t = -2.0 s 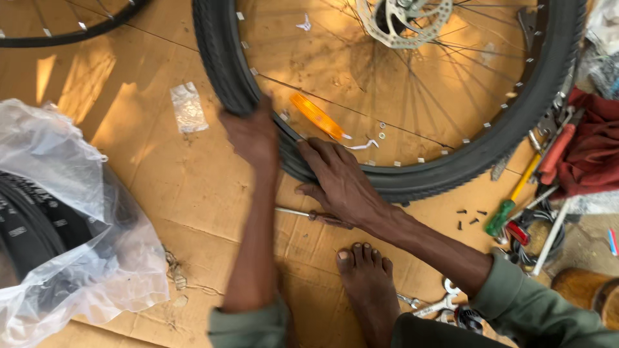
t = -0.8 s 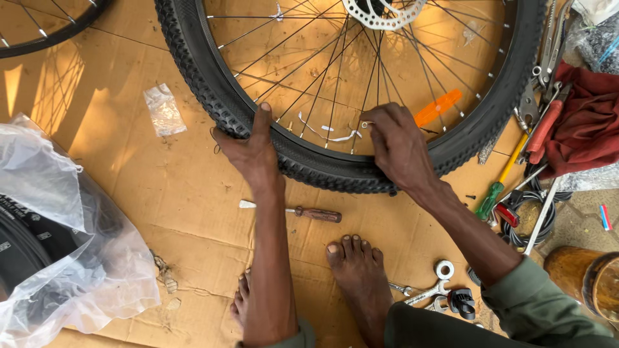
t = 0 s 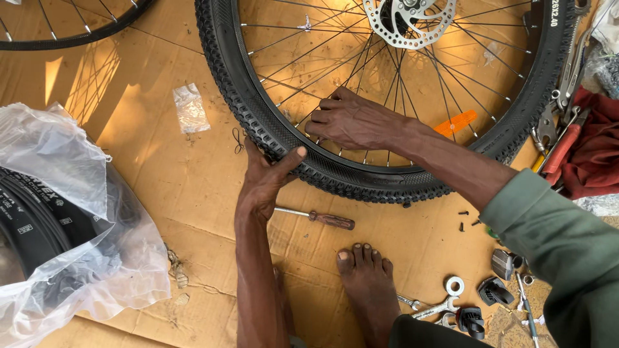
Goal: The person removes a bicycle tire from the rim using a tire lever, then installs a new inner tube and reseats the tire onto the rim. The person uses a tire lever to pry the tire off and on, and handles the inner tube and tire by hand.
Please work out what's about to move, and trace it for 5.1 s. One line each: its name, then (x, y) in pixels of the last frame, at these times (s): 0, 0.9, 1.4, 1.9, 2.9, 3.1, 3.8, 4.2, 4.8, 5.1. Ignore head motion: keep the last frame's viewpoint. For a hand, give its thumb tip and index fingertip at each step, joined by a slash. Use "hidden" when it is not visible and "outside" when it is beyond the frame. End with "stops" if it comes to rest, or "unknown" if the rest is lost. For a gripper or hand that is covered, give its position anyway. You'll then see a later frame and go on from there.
bicycle wheel with red-lettered knobby tire: (404, 14) (401, 14) (402, 13) (401, 13) (401, 10) (402, 9) (401, 12) (401, 3) stops
right hand: (325, 138)/(318, 130) (299, 127)/(302, 113) (308, 117)/(307, 106) (301, 128)/(304, 106) stops

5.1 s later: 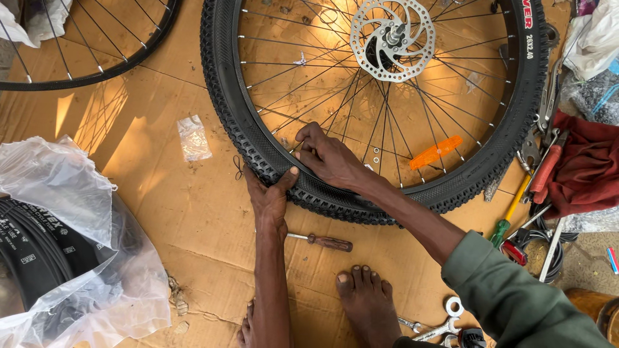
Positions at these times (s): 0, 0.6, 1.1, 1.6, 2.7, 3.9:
bicycle wheel with red-lettered knobby tire: (387, 43) (390, 64) (400, 56) (396, 49) outside outside
left hand: (298, 171)/(253, 157) (294, 168)/(255, 146) (283, 145)/(262, 138) (255, 123)/(234, 130) outside (335, 105)/(314, 77)
right hand: (300, 155)/(303, 137) (380, 176)/(375, 166) (413, 250)/(400, 232) (492, 201)/(491, 193) (593, 92)/(596, 87) (566, 147)/(575, 142)

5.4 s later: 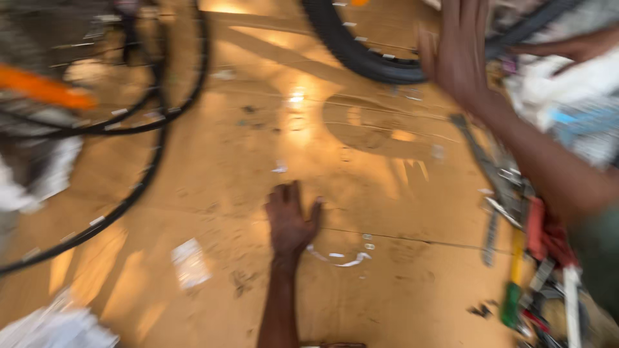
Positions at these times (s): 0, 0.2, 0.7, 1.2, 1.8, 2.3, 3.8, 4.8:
bicycle wheel with red-lettered knobby tire: (426, 19) outside stops
black spoked wheel rim with disc rotor and orange reflectors: (53, 39) (53, 39) outside outside hidden (278, 196) (276, 194) (280, 189)
left hand: (320, 199)/(295, 182) (284, 171)/(267, 161) outside (92, 16)/outside outside (160, 293)/(170, 286) (162, 286)/(158, 292) (454, 272)/(464, 244)
right hand: (400, 63)/(416, 31) (353, 174)/(358, 151) (352, 184)/(352, 179) (352, 184)/(352, 180) (384, 169)/(349, 193) (416, 170)/(407, 176) outside outside

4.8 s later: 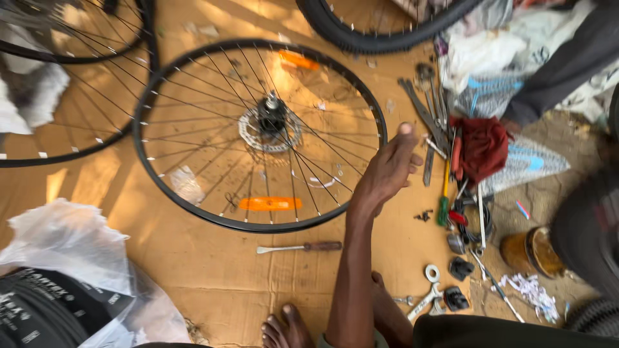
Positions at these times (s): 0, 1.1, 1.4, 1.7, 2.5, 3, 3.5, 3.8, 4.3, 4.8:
black spoked wheel rim with disc rotor and orange reflectors: (268, 128) (268, 128) (268, 128) (268, 128) (273, 115) (270, 138) (283, 154) (279, 155) (284, 150) (281, 149)
black knobby bicycle tire: (585, 227) (283, 167) (270, 153) (269, 153) (265, 135) (266, 158) (261, 175) (259, 173) (280, 169) (281, 164)
left hand: (406, 128)/(412, 136) (116, 193)/(155, 187) (123, 187)/(119, 195) (127, 205)/(151, 196) (155, 208)/(185, 194) (130, 252)/(176, 225) (135, 262)/(160, 238) (134, 268)/(160, 247) (179, 255)/(193, 243) (199, 269)/(194, 254)
right hand: (340, 273)/(337, 262) (397, 217)/(391, 221) (366, 226)/(367, 234) (379, 219)/(377, 235) (425, 171)/(387, 169) (411, 222)/(385, 207) (406, 234)/(390, 227) (402, 217)/(393, 215) (411, 191)/(397, 195) (427, 157)/(403, 162)

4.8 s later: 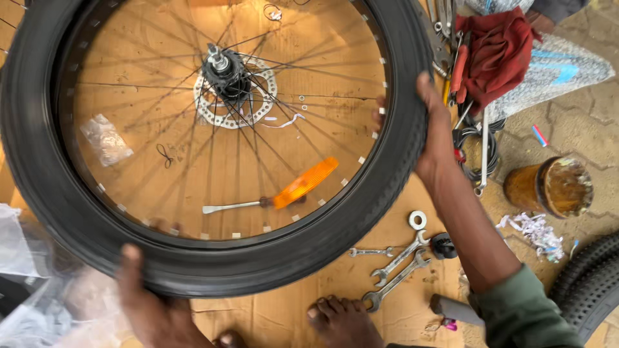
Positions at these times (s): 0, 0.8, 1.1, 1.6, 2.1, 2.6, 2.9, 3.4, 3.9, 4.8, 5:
black spoked wheel rim with disc rotor and orange reflectors: (230, 85) (229, 85) (234, 81) (243, 77) (246, 80) (247, 81) (247, 80) (244, 81) (246, 78) stops
black knobby bicycle tire: (218, 106) (215, 107) (234, 104) (259, 83) (248, 94) (246, 95) (243, 99) (236, 103) stops
flat metal tire lever with brown handle: (255, 204) (255, 204) (255, 204) (271, 193) (313, 199) (392, 287) (300, 211) (249, 214) (210, 252) (267, 226) (257, 213)
left hand: (129, 249)/(135, 227) (125, 259)/(134, 236) (84, 201)/(85, 198) (107, 189)/(99, 205) (153, 212)/(142, 229) (157, 213)/(126, 221) (161, 217)/(128, 222) (160, 217)/(131, 221) (160, 215)/(122, 218) (142, 200)/(80, 226) (163, 210)/(140, 215)
right hand: (425, 78)/(394, 89) (397, 143)/(408, 134) (430, 141)/(400, 133) (306, 218)/(295, 197) (358, 247)/(369, 225) (418, 286)/(397, 264) (314, 239)/(305, 220) (251, 229)/(242, 213) (200, 287)/(197, 247) (270, 242)/(256, 225) (258, 226)/(245, 211)

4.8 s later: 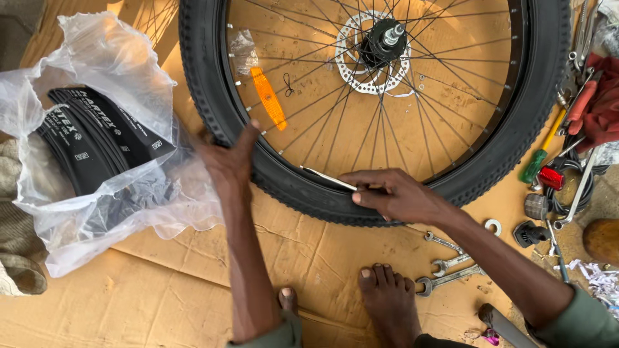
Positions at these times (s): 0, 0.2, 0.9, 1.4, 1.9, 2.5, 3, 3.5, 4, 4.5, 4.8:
black knobby bicycle tire: (377, 60) (374, 62) (378, 60) (376, 66) (376, 67) (378, 65) (344, 62) (373, 68) (374, 68) (374, 63) (375, 61)
flat metal tire lever with brown handle: (350, 187) (345, 171) (290, 205) (350, 190) (339, 158) (298, 212) (432, 143) (420, 137) (352, 174) (306, 177) (292, 209)
left hand: (257, 122)/(197, 125) (271, 137)/(243, 137) (268, 140)/(238, 131) (253, 111)/(210, 118) (278, 144)/(240, 139) (278, 143)/(238, 138) (254, 129)/(224, 140) (282, 150)/(245, 144) (282, 150)/(246, 143) (280, 151)/(235, 145) (281, 148)/(241, 142)
right hand: (356, 199)/(342, 181) (351, 180)/(336, 166) (278, 222)/(289, 198) (350, 204)/(342, 181) (343, 165)/(334, 160) (287, 234)/(286, 204) (401, 170)/(421, 140) (416, 157)/(427, 140) (357, 177)/(348, 174) (312, 190)/(299, 183) (282, 233)/(277, 216)

